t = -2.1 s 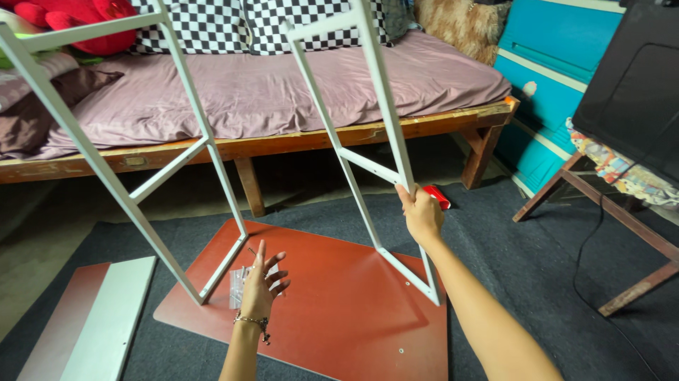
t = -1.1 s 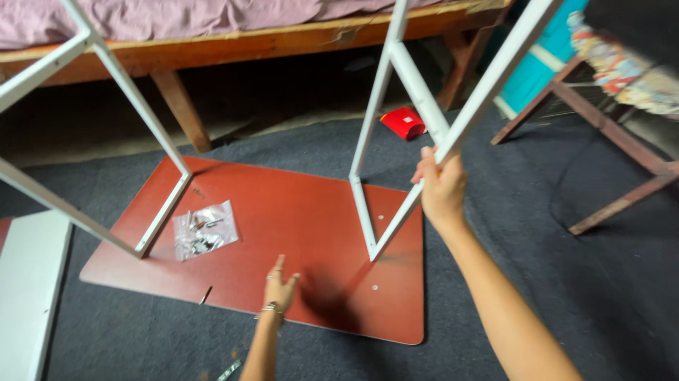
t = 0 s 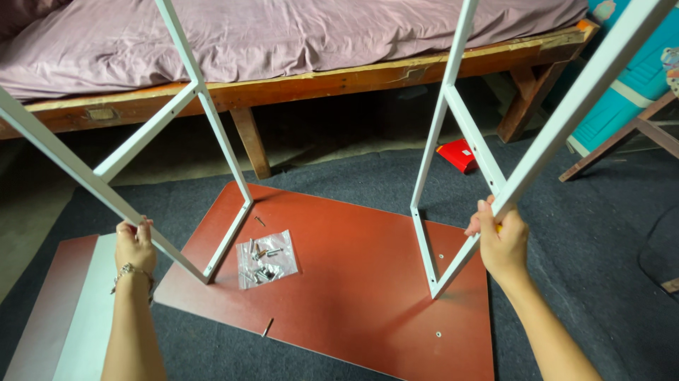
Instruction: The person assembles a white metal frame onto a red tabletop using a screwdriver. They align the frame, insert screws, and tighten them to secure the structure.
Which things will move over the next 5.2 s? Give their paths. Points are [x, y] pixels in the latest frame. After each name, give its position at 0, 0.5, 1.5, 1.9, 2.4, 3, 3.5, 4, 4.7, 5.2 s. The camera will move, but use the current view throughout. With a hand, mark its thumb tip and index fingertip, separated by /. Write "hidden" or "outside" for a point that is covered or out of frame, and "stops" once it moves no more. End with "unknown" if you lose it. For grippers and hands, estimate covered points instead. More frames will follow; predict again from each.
white metal leg frame: [473, 138] [462, 138] [486, 153] [482, 146] [481, 142] [489, 146] [489, 150] [490, 156] [478, 142] [476, 142]
white metal leg frame: [145, 135] [124, 179] [184, 187] [195, 190] [203, 194] [230, 201] [230, 201] [230, 201] [165, 167] [151, 181]
red tabletop: [334, 280] [335, 302] [322, 274] [317, 277] [315, 263] [316, 262] [316, 262] [316, 262] [335, 257] [337, 264]
yellow-handled screwdriver: [499, 228] hidden hidden hidden [516, 209] [508, 206] [511, 209] [514, 217] [504, 218] [505, 216]
left hand: [141, 223]/[140, 224] [126, 269]/[126, 269] [377, 337]/[358, 362] [379, 343]/[361, 363] [388, 316]/[376, 332] [378, 316]/[367, 289] [379, 317]/[368, 285] [378, 332]/[368, 290] [200, 259]/[181, 262] [189, 279]/[192, 281]
right hand: [482, 205]/[482, 204] [478, 197]/[478, 197] [497, 197]/[496, 199] [496, 189]/[495, 194] [500, 184]/[499, 187] [495, 181]/[495, 184] [499, 184]/[499, 184] [503, 190]/[503, 194] [489, 194]/[492, 194] [488, 192]/[489, 192]

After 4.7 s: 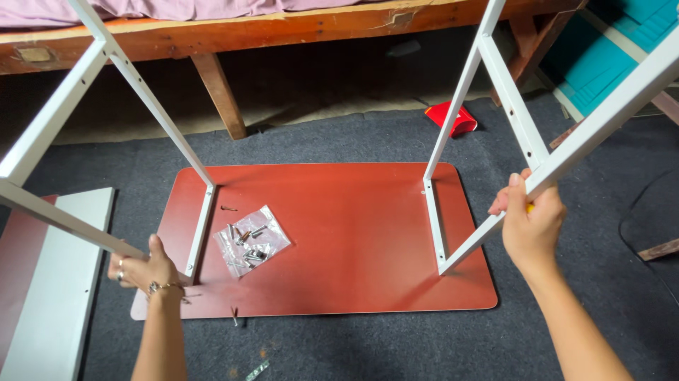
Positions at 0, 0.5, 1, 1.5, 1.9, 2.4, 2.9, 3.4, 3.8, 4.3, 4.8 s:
white metal leg frame: [507, 111] [505, 110] [503, 113] [509, 100] [512, 108] [505, 126] [503, 125] [511, 130] [519, 137] [514, 127] [517, 128]
white metal leg frame: [74, 132] [56, 151] [166, 219] stops
red tabletop: [316, 237] [320, 247] [300, 244] stops
yellow-handled screwdriver: [529, 208] [531, 206] [530, 195] [537, 193] [539, 201] [542, 202] [540, 205] [555, 219] [550, 218] [546, 213] [552, 229]
left hand: [153, 243]/[128, 247] [136, 271]/[142, 272] [248, 275]/[214, 269] [333, 279]/[325, 252] [331, 273]/[318, 245] [333, 281]/[319, 258] [373, 281]/[357, 251] [366, 304]/[352, 257] [365, 306]/[350, 262] stops
right hand: [514, 178]/[516, 178] [513, 176]/[513, 175] [515, 167]/[513, 170] [521, 165]/[520, 167] [523, 171]/[520, 177] [528, 171]/[526, 174] [524, 174]/[522, 177] [541, 188]/[539, 190] [537, 186]/[534, 190] [534, 180]/[529, 183] [557, 192]/[546, 206]

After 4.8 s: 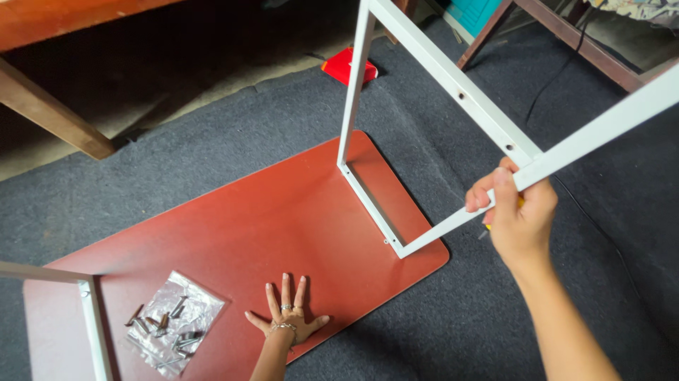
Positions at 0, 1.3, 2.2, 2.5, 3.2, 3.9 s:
white metal leg frame: [440, 101] [440, 94] [442, 93] [434, 91] [438, 84] [417, 85]
white metal leg frame: [40, 328] [40, 328] [40, 328] [40, 328] outside outside
red tabletop: [233, 277] [233, 277] [233, 277] [233, 277] [258, 277] [255, 291]
yellow-handled screwdriver: [505, 214] [487, 203] [465, 213] [465, 266] [466, 264] [469, 258]
left hand: [332, 322]/[303, 278] [336, 323]/[306, 279] [336, 318]/[306, 275] [303, 301]/[281, 263] outside outside
right hand: [501, 169]/[493, 188] [459, 177]/[459, 180] [448, 188]/[446, 187] [441, 185]/[441, 185] [445, 183]/[444, 182] [434, 183]/[432, 182]

